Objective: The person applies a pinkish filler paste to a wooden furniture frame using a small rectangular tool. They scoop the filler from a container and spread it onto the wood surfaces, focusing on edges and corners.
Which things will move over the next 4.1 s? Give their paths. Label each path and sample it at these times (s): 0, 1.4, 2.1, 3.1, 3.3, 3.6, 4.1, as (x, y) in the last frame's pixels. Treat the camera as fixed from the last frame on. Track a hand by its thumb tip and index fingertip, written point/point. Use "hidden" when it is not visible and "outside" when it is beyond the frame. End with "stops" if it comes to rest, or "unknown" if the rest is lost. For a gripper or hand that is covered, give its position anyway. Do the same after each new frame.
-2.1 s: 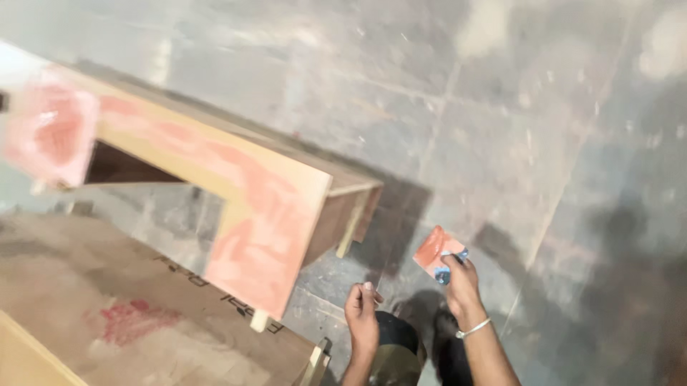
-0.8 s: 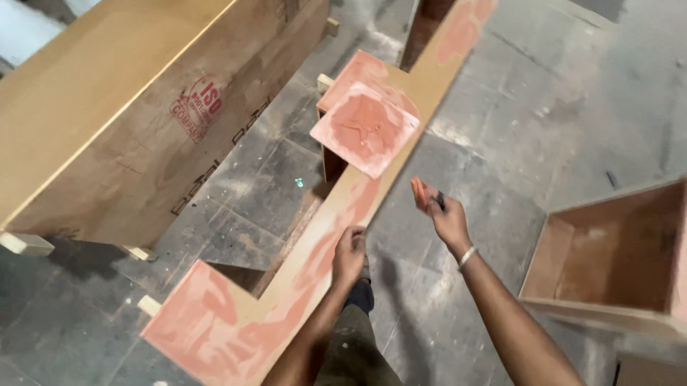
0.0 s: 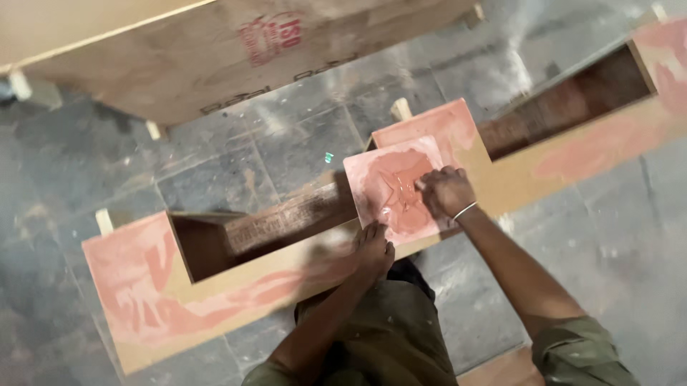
small filler scraper with blue grip: (429, 191) outside outside (645, 71) (651, 74) outside (661, 83)
left hand: (389, 244)/(385, 225) (613, 249)/(602, 243) outside (643, 105)/(634, 104) (627, 108)/(618, 103) (628, 112)/(619, 101) (633, 113)/(629, 102)
right hand: (429, 196)/(427, 187) outside/(676, 167) outside (650, 71)/(644, 69) (655, 76)/(652, 73) outside (665, 81)/(658, 76)

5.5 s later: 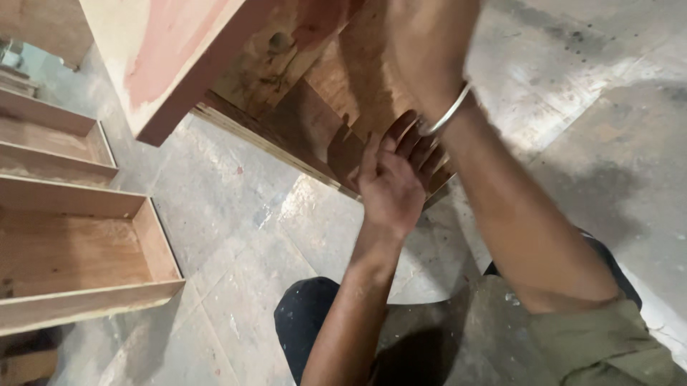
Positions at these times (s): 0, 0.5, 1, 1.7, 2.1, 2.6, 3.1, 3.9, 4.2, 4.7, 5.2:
small filler scraper with blue grip: hidden hidden hidden (322, 81) (292, 106) (306, 119) (368, 39) (479, 105) (469, 179) (443, 164) (448, 167)
left hand: (374, 136)/(411, 113) (383, 132)/(432, 113) (375, 137)/(414, 120) (360, 161)/(400, 144) (352, 171)/(391, 160) (356, 170)/(398, 158) (354, 159)/(400, 146) (389, 168)/(416, 161) (400, 180)/(414, 175) (407, 193)/(423, 194) (407, 194)/(421, 197)

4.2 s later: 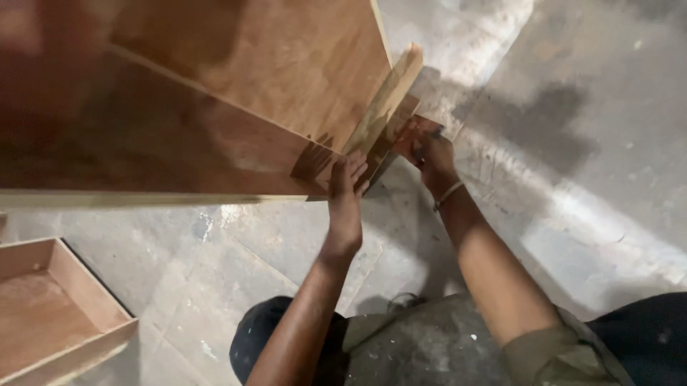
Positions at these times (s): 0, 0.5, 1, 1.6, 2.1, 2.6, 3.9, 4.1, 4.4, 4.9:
small filler scraper with blue grip: (419, 139) (386, 128) (393, 128) (412, 107) (428, 87) (410, 57) (412, 76) (378, 76) (362, 129) (386, 44)
left hand: (342, 165)/(357, 152) (354, 178)/(372, 171) (354, 180)/(371, 176) (351, 193)/(369, 193) (364, 164)/(384, 166) (389, 166)/(413, 164) (365, 196)/(379, 188) (343, 200)/(361, 190) (333, 207)/(350, 196) (312, 160)/(360, 175)
right hand: (417, 128)/(411, 129) (392, 128)/(392, 124) (397, 130)/(392, 130) (411, 104)/(405, 108) (433, 93)/(425, 79) (417, 65)/(407, 56) (416, 84)/(408, 74) (384, 87)/(386, 92) (372, 128)/(368, 116) (405, 46)/(398, 22)

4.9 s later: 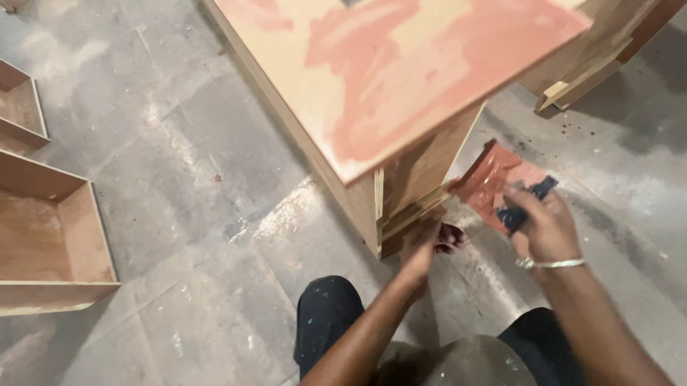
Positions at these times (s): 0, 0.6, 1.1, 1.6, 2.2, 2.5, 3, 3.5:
small filler scraper with blue grip: (505, 188) (572, 317) (98, 35) outside outside outside outside outside
left hand: (433, 217)/(451, 235) (332, 300)/(389, 323) outside/(56, 105) outside outside outside outside outside
right hand: (513, 192)/(512, 183) (596, 320)/(568, 289) (104, 2)/(119, 15) outside outside outside outside outside

